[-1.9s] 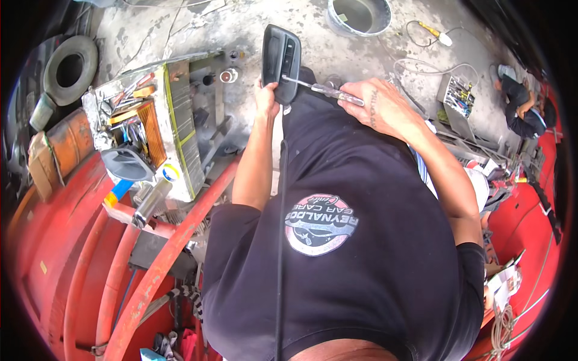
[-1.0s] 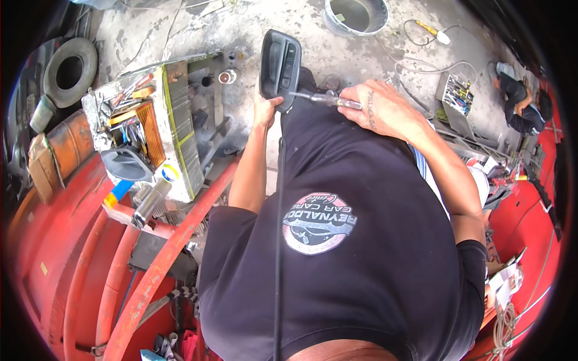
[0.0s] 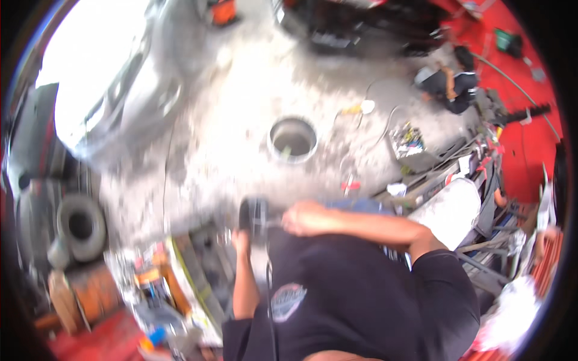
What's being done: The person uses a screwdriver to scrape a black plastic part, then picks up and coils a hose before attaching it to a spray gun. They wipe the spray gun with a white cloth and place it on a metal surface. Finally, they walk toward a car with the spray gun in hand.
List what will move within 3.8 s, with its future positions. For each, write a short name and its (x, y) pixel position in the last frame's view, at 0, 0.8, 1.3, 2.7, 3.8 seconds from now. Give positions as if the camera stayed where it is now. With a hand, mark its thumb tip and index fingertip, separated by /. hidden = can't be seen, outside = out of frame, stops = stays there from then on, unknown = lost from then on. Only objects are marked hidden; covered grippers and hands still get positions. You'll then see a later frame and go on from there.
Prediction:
black plastic door switch panel: (255, 219) (283, 157) (269, 149) (235, 154) (234, 189)
metal air blow gun with long thin nozzle: (278, 222) (314, 152) (295, 141) (262, 194) (234, 195)
left hand: (243, 228)/(242, 227) (271, 177)/(269, 177) (262, 157)/(255, 160) (228, 154)/(220, 139) (219, 167)/(225, 171)
right hand: (288, 227)/(292, 225) (306, 151)/(307, 155) (281, 148)/(302, 134) (267, 205)/(269, 191) (249, 203)/(246, 194)

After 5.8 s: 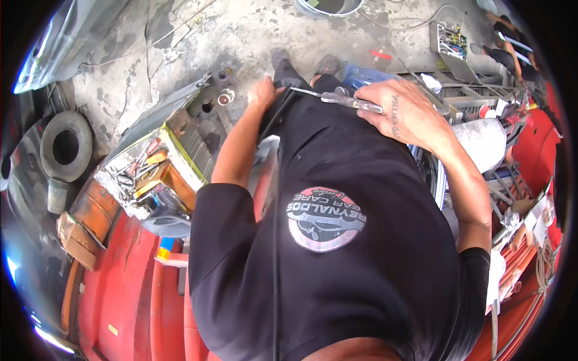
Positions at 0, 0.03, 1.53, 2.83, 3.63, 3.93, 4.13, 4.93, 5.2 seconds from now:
black plastic door switch panel: (275, 111) (276, 111) (294, 105) (293, 97) (299, 79) (297, 79) (299, 79) stops
metal air blow gun with long thin nozzle: (340, 99) (343, 98) (378, 102) (379, 115) (385, 115) (379, 115) (371, 116) (373, 111) (372, 110)
left hand: (283, 90)/(267, 81) (285, 90)/(269, 82) (297, 79)/(294, 65) (285, 97)/(274, 73) (286, 100)/(287, 76) (284, 102)/(284, 81) (287, 100)/(286, 79) (298, 106)/(282, 82) (294, 104)/(280, 82)
right hand: (366, 113)/(362, 96) (370, 112)/(366, 95) (408, 117)/(400, 99) (409, 130)/(404, 115) (413, 124)/(406, 110) (408, 125)/(402, 109) (400, 125)/(395, 109) (400, 123)/(396, 109) (398, 121)/(391, 104)

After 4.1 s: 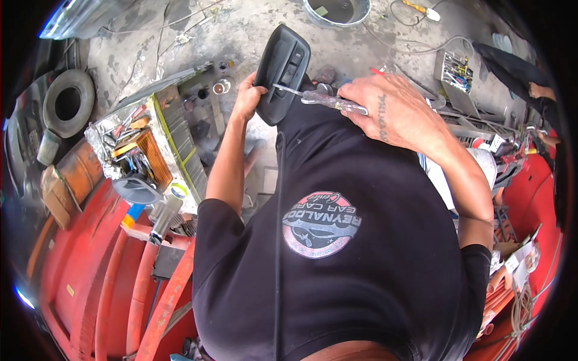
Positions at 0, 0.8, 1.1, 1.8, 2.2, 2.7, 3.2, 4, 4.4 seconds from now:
black plastic door switch panel: (281, 74) (281, 74) (282, 75) (278, 70) (275, 69) (276, 65) (293, 78) (285, 84) (286, 87)
metal air blow gun with long thin nozzle: (323, 98) (329, 97) (330, 97) (320, 99) (322, 90) (321, 101) (328, 102) (320, 84) (329, 69)
left hand: (265, 91)/(268, 72) (274, 98)/(264, 73) (271, 96)/(262, 74) (256, 98)/(259, 76) (256, 98)/(255, 76) (265, 102)/(264, 80) (280, 105)/(287, 90) (287, 113)/(291, 102) (287, 118)/(290, 107)
right hand: (354, 111)/(351, 95) (357, 111)/(354, 96) (357, 111)/(351, 93) (348, 107)/(344, 93) (348, 107)/(344, 91) (352, 115)/(351, 99) (356, 114)/(354, 92) (346, 94)/(347, 78) (348, 78)/(352, 62)

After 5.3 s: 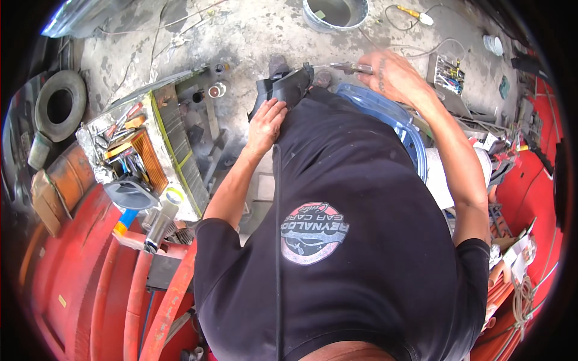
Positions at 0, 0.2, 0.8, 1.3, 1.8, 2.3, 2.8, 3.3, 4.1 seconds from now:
black plastic door switch panel: (284, 88) (284, 88) (266, 73) (271, 77) (275, 73) (280, 73) (270, 69) (276, 62) (223, 89)
metal air blow gun with long thin nozzle: (346, 68) (348, 69) (327, 90) (318, 96) (316, 90) (311, 83) (328, 96) (341, 93) (365, 84)
left hand: (280, 121)/(285, 109) (277, 119)/(284, 107) (249, 84)/(241, 80) (255, 90)/(247, 79) (263, 93)/(250, 76) (263, 96)/(253, 78) (265, 88)/(250, 70) (267, 75)/(256, 62) (217, 115)/(205, 104)
right hand: (365, 77)/(365, 63) (364, 77)/(365, 64) (353, 104)/(351, 92) (344, 109)/(342, 98) (343, 103)/(342, 92) (340, 93)/(337, 83) (355, 104)/(352, 91) (365, 106)/(364, 93) (349, 83)/(348, 76)

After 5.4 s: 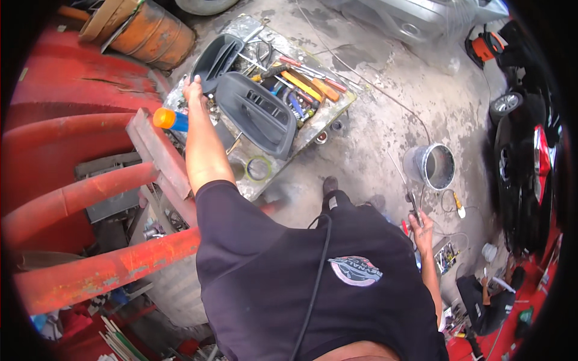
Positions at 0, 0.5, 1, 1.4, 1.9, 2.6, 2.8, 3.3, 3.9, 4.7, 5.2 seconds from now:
black plastic door switch panel: (215, 61) (241, 59) stops
metal air blow gun with long thin nozzle: (413, 200) (389, 178) (385, 200) (417, 202) outside hidden hidden (351, 123) (373, 189) (426, 134) (429, 151)
long thin air hose: (370, 83) (370, 83) (370, 83) (381, 176) (381, 161) (405, 163) (407, 146) (408, 204) (452, 178) (398, 109) (392, 115)
left hand: (198, 75)/(193, 73) (189, 55)/(182, 51) (373, 196)/(399, 177) (408, 203)/(420, 191) outside unknown
right hand: (410, 216)/(413, 208) (387, 199)/(392, 183) (391, 222)/(395, 194) (433, 213)/(434, 203) (448, 217)/(452, 214) (472, 252)/(472, 252) (488, 254)/(488, 252) (537, 213)/(532, 210) (546, 155)/(547, 145) (419, 189)/(423, 176) (461, 110)/(450, 112)

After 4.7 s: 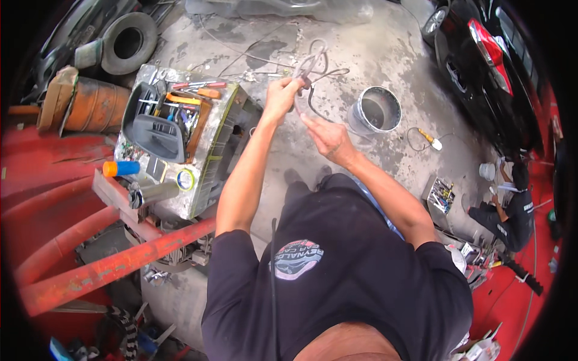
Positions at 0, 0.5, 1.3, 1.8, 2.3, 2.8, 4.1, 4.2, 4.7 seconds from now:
metal air blow gun with long thin nozzle: (300, 79) (310, 92) (276, 111) (278, 142) (269, 117) (317, 69) hidden hidden hidden
long thin air hose: (312, 77) (330, 72) (347, 47) (365, 68) (360, 38) (369, 65) (333, 56) (333, 59) (399, 123)
left hand: (302, 80)/(304, 87) (322, 109)/(314, 103) (288, 113)/(284, 114) (296, 128)/(290, 128) (283, 117)/(274, 120) (336, 84)/(324, 79) outside outside (418, 11)/outside
right hand: (314, 132)/(305, 117) (353, 41)/(348, 50) (386, 1)/(382, 1) outside (432, 85)/(426, 81) (429, 110)/(422, 105) unknown

